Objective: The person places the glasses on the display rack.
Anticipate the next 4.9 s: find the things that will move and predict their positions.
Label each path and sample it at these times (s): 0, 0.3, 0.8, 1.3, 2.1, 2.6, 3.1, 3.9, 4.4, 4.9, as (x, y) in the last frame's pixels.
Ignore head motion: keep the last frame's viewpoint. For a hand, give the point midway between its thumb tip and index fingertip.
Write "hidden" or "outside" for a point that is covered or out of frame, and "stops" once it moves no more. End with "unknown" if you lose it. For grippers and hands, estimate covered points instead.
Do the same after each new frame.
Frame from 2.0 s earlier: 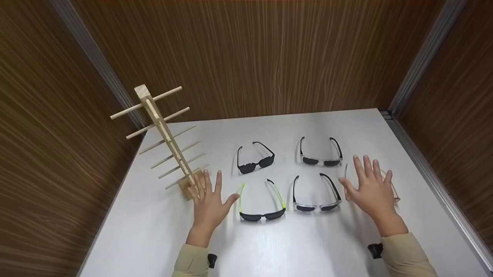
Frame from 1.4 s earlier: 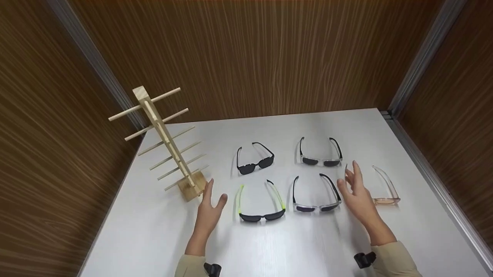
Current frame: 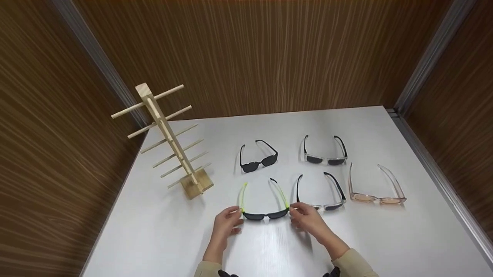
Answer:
sunglasses with neon green arms: (266, 215) (266, 215) (264, 214) (262, 213) (251, 214) (240, 216) (225, 215) (208, 200) (205, 191) (200, 190)
left hand: (245, 206) (248, 206) (247, 207) (246, 207) (233, 212) (221, 217) (206, 216) (190, 203) (185, 195) (183, 194)
right hand: (293, 206) (291, 208) (289, 205) (286, 203) (275, 200) (261, 200) (246, 197) (230, 183) (225, 176) (222, 175)

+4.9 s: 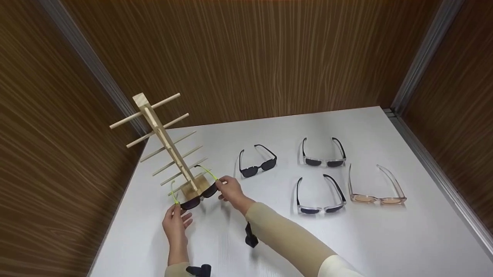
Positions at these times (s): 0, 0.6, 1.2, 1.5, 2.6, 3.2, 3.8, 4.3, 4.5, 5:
left hand: (183, 201) (184, 203) (182, 206) (185, 210) (207, 216) (218, 213) (235, 208) (248, 204) (253, 203) (266, 201)
right hand: (221, 181) (223, 183) (230, 184) (234, 186) (249, 196) (265, 201) (279, 203) (299, 197) (308, 195) (337, 192)

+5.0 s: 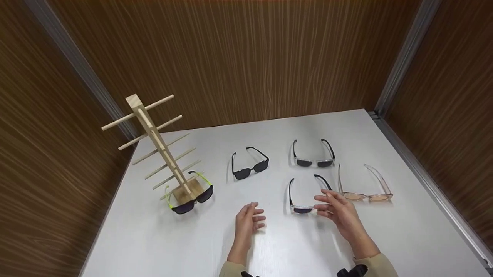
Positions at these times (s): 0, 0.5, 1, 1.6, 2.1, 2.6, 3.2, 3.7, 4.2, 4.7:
clear-framed sunglasses with black arms: (314, 208) (314, 208) (314, 208) (314, 208) (314, 208) (315, 209) (310, 206) (309, 206) (302, 206) (291, 205)
left hand: (260, 202) (272, 200) (284, 203) (293, 203) (296, 202) (297, 202) (293, 199) (291, 199) (283, 201) (272, 201)
right hand: (328, 190) (352, 195) (356, 201) (345, 199) (341, 199) (338, 200) (335, 199) (333, 197) (325, 196) (313, 194)

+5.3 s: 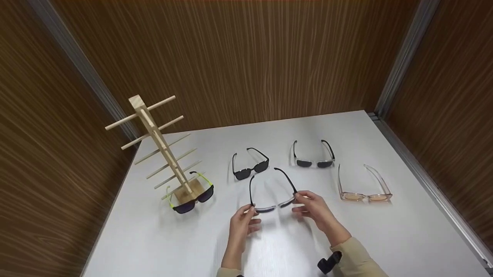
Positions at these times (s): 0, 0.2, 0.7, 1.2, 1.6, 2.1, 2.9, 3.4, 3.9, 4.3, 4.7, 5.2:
clear-framed sunglasses with black arms: (277, 206) (273, 206) (260, 206) (246, 206) (236, 207) (222, 206) (201, 197) (195, 191) (189, 187) stops
left hand: (258, 204) (254, 205) (241, 207) (226, 208) (215, 212) (201, 212) (181, 204) (175, 198) (169, 194) (170, 195) (170, 196) (169, 200)
right hand: (298, 193) (294, 194) (280, 190) (265, 188) (256, 187) (241, 186) (222, 179) (215, 172) (207, 170) (209, 172) (210, 174) (219, 174)

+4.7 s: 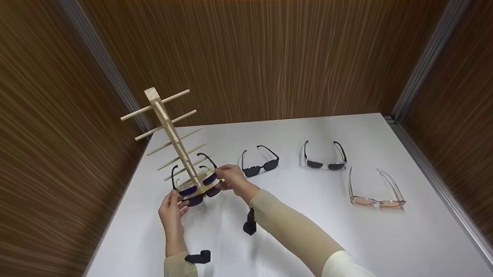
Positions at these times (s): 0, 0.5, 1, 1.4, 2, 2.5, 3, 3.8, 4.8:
left hand: (179, 188) (178, 193) (186, 200) (195, 203) (217, 206) (236, 204) (249, 197) (251, 184) (247, 168)
right hand: (220, 170) (229, 170) (235, 178) (243, 183) (257, 189) (272, 188) (282, 184) (293, 173) (286, 160)

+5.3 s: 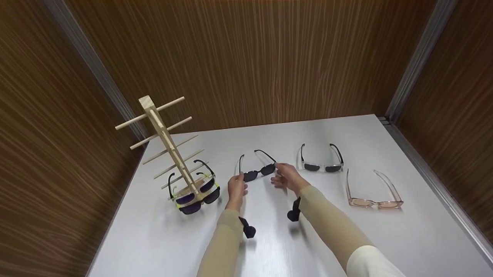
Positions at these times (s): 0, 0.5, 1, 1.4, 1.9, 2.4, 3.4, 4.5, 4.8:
black sunglasses: (259, 172) (258, 172) (260, 174) (260, 176) (262, 180) (265, 181) (265, 185) (248, 179) (240, 179)
left hand: (246, 172) (247, 173) (248, 173) (246, 174) (248, 178) (250, 180) (249, 184) (229, 182) (221, 183)
right hand: (280, 163) (277, 163) (280, 165) (281, 168) (284, 171) (288, 171) (289, 173) (271, 164) (263, 163)

